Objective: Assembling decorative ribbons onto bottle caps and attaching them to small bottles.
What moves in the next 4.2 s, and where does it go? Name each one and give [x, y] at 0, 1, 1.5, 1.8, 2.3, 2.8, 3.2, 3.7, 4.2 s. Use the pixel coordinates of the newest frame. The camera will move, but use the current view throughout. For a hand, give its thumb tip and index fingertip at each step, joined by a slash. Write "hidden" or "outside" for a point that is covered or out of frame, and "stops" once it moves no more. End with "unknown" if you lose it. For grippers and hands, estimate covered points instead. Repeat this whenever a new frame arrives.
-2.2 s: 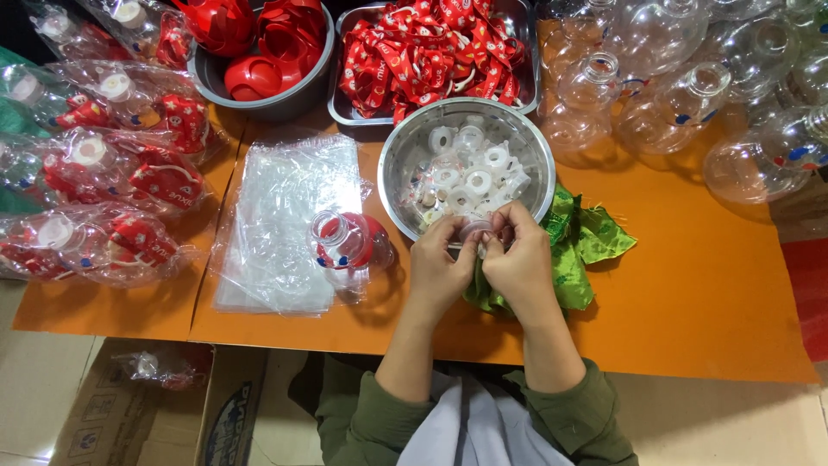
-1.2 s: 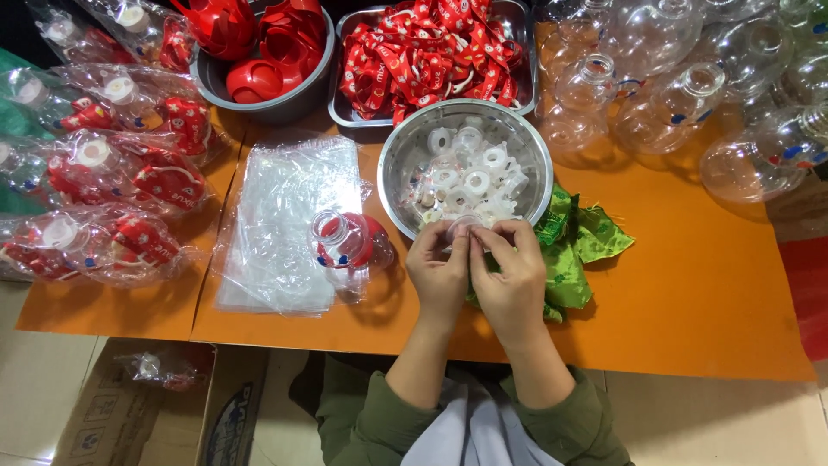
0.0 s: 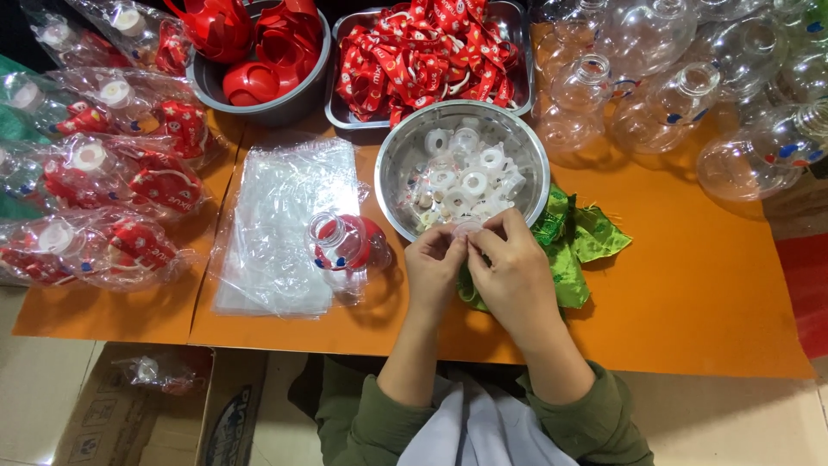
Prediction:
left hand: [464, 234]/[463, 231] [472, 240]/[479, 234] [478, 236]/[480, 225] [478, 240]/[469, 225] [485, 240]/[476, 213] [479, 241]/[472, 218] [478, 241]/[462, 215] [463, 231]/[447, 207] [464, 233]/[449, 206]
right hand: [470, 241]/[471, 241] [480, 245]/[482, 244] [481, 234]/[480, 232] [486, 237]/[483, 237] [489, 226]/[485, 226] [486, 230]/[487, 227] [484, 222]/[496, 217] [506, 224]/[508, 219] [491, 230]/[499, 225]

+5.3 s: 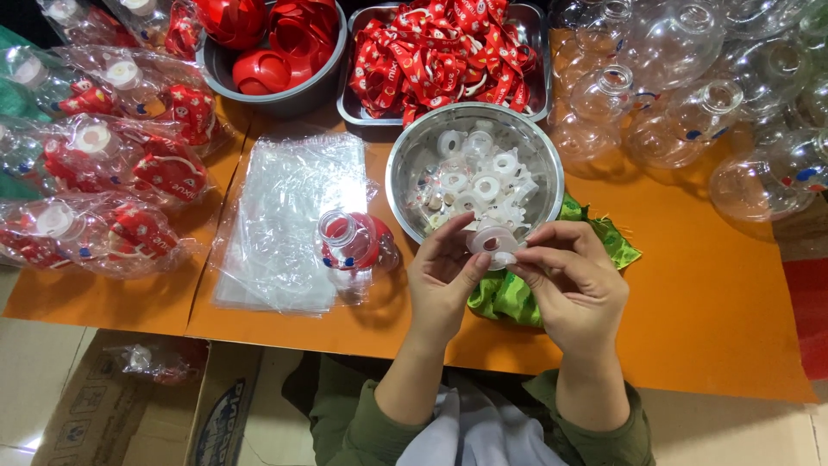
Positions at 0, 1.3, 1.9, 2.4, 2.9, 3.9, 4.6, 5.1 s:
translucent bottle cap: [493, 243] [495, 244] [480, 241] [480, 241] [483, 243] [501, 248] [459, 215] [475, 248]
small white cap plug: [502, 259] hidden hidden hidden hidden hidden [512, 215] hidden
left hand: [491, 257]/[469, 215] [498, 256]/[481, 229] [478, 250]/[465, 226] [483, 249]/[471, 227] [484, 255]/[472, 231] [501, 258]/[494, 234] [479, 224]/[454, 200] [482, 262]/[474, 244]
right hand: [510, 258]/[520, 254] [505, 252]/[498, 254] [490, 249]/[483, 246] [491, 244]/[488, 238] [492, 247]/[486, 244] [504, 254]/[504, 227] [513, 221]/[511, 210] [465, 179]/[459, 172]

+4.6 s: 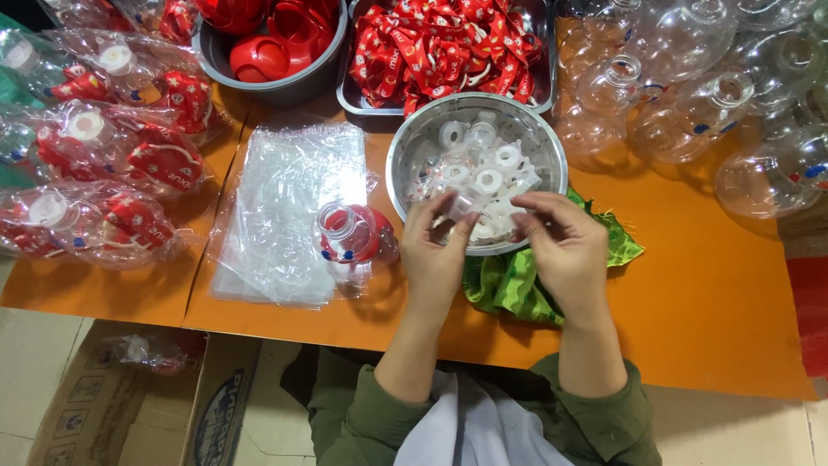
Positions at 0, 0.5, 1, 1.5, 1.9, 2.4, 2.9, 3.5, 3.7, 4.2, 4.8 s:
translucent bottle cap: [461, 206] [476, 240] [449, 230] [453, 231] [454, 219] [483, 231] [495, 237] [492, 236] [491, 234] [490, 235] [477, 221]
small white cap plug: hidden hidden hidden [448, 163] [489, 216] [492, 239] [496, 240] [495, 223] [492, 221] hidden hidden
left hand: [481, 215]/[456, 191] [483, 254]/[475, 236] [459, 243]/[442, 228] [462, 247]/[438, 222] [458, 232]/[436, 204] [496, 261]/[466, 224] [506, 258]/[480, 226] [496, 253]/[483, 225] [495, 250]/[484, 221] [491, 246]/[483, 217] [480, 232]/[468, 209]
right hand: [515, 213]/[514, 202] [467, 169]/[461, 162] [443, 197]/[435, 188] [447, 172]/[446, 166] [485, 234]/[498, 213] [500, 240]/[498, 248] [513, 236]/[495, 249] [500, 240]/[503, 215] [495, 234]/[496, 214] [500, 236]/[495, 221] [482, 221]/[492, 192]

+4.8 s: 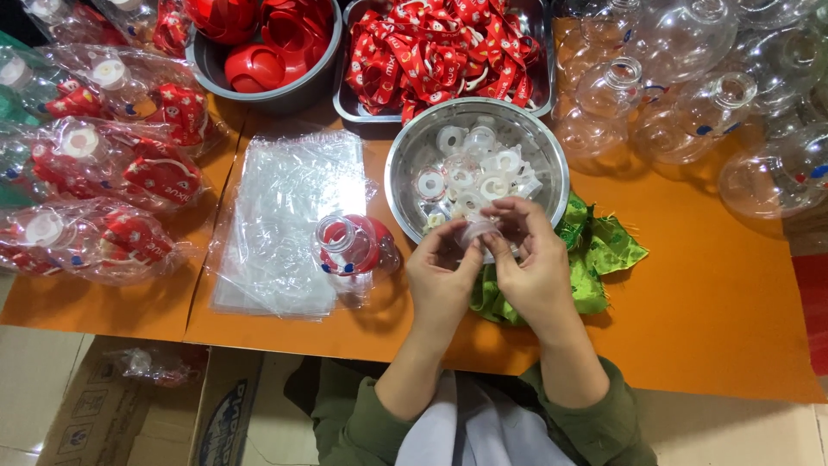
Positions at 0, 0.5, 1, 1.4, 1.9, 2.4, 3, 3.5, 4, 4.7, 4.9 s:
translucent bottle cap: [479, 233] [454, 196] [431, 185] [430, 186] [433, 189] [435, 193] [433, 196] [432, 197] [475, 215] [494, 228] [496, 227]
small white cap plug: hidden hidden hidden hidden hidden [478, 204] hidden hidden [497, 231] [497, 212] [494, 211]
left hand: [481, 243]/[469, 220] [462, 207]/[436, 182] [438, 192]/[409, 168] [434, 191]/[409, 168] [437, 193]/[413, 169] [436, 200]/[417, 178] [431, 202]/[412, 181] [431, 204]/[412, 183] [486, 239]/[456, 198] [492, 238]/[478, 217] [492, 235]/[482, 217]
right hand: [484, 233]/[492, 203] [465, 207]/[475, 203] [455, 236]/[460, 229] [453, 219]/[458, 215] [477, 196]/[474, 190] [477, 207]/[478, 194] [452, 217]/[449, 213] [454, 184]/[450, 181] [507, 223]/[507, 217] [500, 232]/[520, 223] [498, 227]/[508, 203]

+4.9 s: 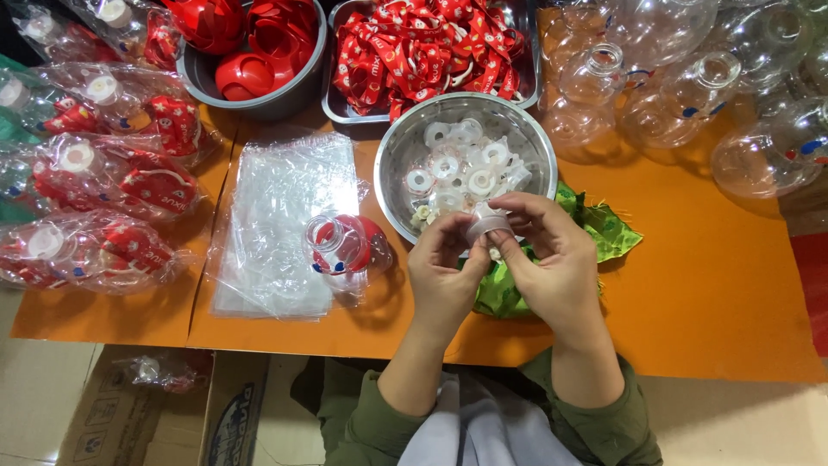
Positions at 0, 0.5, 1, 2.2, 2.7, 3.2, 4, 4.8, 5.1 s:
translucent bottle cap: [488, 227] [477, 224] [478, 223] [481, 233] [494, 225] [495, 227] [483, 228] [465, 219] [484, 212]
small white cap plug: [485, 211] [479, 210] [481, 209] hidden [491, 237] [493, 243] hidden [466, 236] [485, 226]
left hand: [485, 235]/[474, 217] [474, 233]/[456, 206] [477, 233]/[467, 210] [479, 235]/[473, 198] [486, 242]/[479, 203] [483, 243]/[474, 204] [479, 232]/[475, 206] [463, 223]/[447, 204] [477, 232]/[464, 198]
right hand: [489, 227]/[497, 203] [488, 232]/[486, 205] [489, 230]/[495, 211] [485, 239]/[491, 237] [493, 232]/[493, 229] [491, 234]/[494, 227] [487, 233]/[483, 233] [464, 244]/[471, 225] [495, 225]/[498, 223]

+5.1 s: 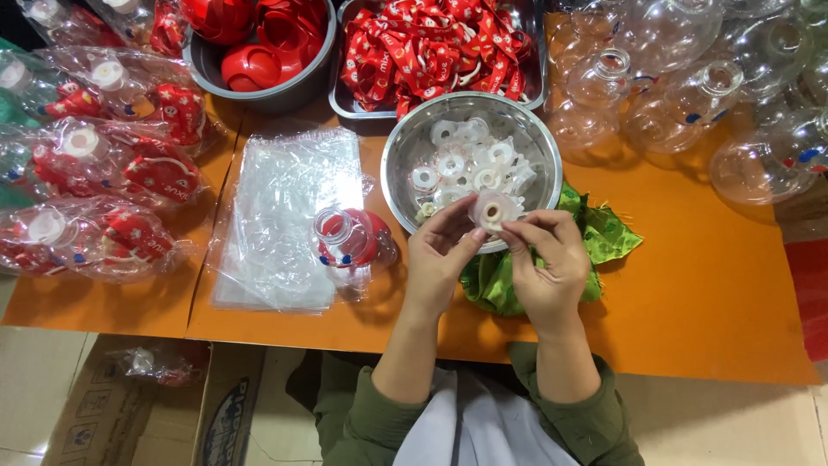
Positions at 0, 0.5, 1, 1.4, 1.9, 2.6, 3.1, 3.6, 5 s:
translucent bottle cap: [493, 211] [501, 223] [500, 225] [497, 225] [500, 230] [496, 226] [486, 221] stops
small white cap plug: [493, 225] [505, 229] [510, 220] [506, 219] [503, 214] [497, 214] [486, 209] stops
left hand: [485, 231]/[473, 197] [502, 246]/[487, 205] [502, 249]/[490, 205] [492, 247]/[486, 208] [492, 244]/[491, 215] [490, 237]/[493, 210] [480, 233]/[482, 206] stops
right hand: [504, 224]/[507, 223] [512, 223]/[515, 223] [509, 223]/[515, 224] [509, 223]/[509, 225] [503, 233]/[539, 220] [500, 228]/[505, 212] [488, 224]/[487, 199] stops

